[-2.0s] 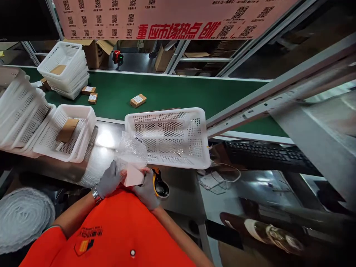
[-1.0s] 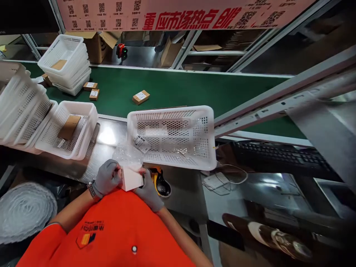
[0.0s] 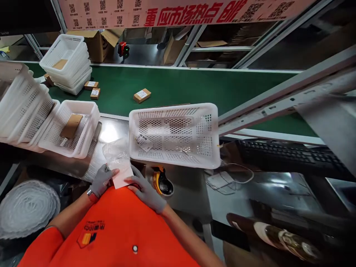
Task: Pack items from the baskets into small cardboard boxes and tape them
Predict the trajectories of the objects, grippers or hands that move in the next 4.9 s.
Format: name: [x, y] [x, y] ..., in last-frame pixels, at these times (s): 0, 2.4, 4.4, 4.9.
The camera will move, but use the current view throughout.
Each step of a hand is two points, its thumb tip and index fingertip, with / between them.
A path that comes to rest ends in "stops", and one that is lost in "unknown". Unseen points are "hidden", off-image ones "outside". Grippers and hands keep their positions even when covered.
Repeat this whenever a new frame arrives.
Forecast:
small white and red product box: [122, 174] [120, 175] [123, 167] [119, 164]
left hand: [119, 169]/[115, 166] [116, 171]/[120, 162] [119, 173]/[120, 168] [128, 176]/[116, 157]
right hand: [129, 186]/[127, 183] [132, 178]/[129, 167] [131, 169]/[130, 167] [127, 169]/[127, 174]

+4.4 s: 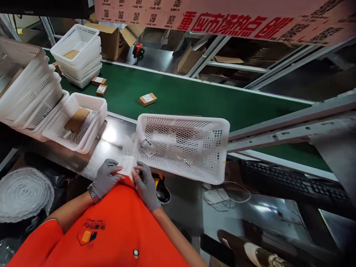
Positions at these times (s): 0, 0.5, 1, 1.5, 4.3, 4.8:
small white and red product box: [127, 168] [123, 164] [123, 157] [122, 156] [148, 149] [151, 151]
clear bubble wrap bag: [127, 154] [125, 152] [125, 145] [127, 145] [146, 143] [151, 149]
left hand: [122, 173]/[123, 168] [131, 177]/[120, 156] [122, 162]/[126, 155] [117, 160]/[125, 159] [133, 158]/[134, 148] [137, 166]/[142, 167]
right hand: [135, 171]/[134, 169] [131, 170]/[130, 175] [136, 167]/[134, 160] [135, 167]/[131, 167] unknown

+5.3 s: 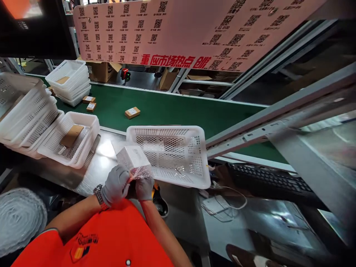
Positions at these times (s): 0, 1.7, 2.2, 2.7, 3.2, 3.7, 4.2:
small white and red product box: [135, 161] [121, 179] [117, 183] [118, 179] hidden hidden hidden
clear bubble wrap bag: [135, 162] [123, 179] [117, 183] [118, 179] hidden hidden hidden
small brown cardboard box: [131, 192] [131, 192] [118, 183] stops
left hand: [127, 177]/[130, 179] [114, 172]/[115, 169] [115, 194]/[114, 184] [116, 184]/[111, 179] [117, 184]/[110, 169] [116, 177]/[113, 171] [111, 175]/[113, 172]

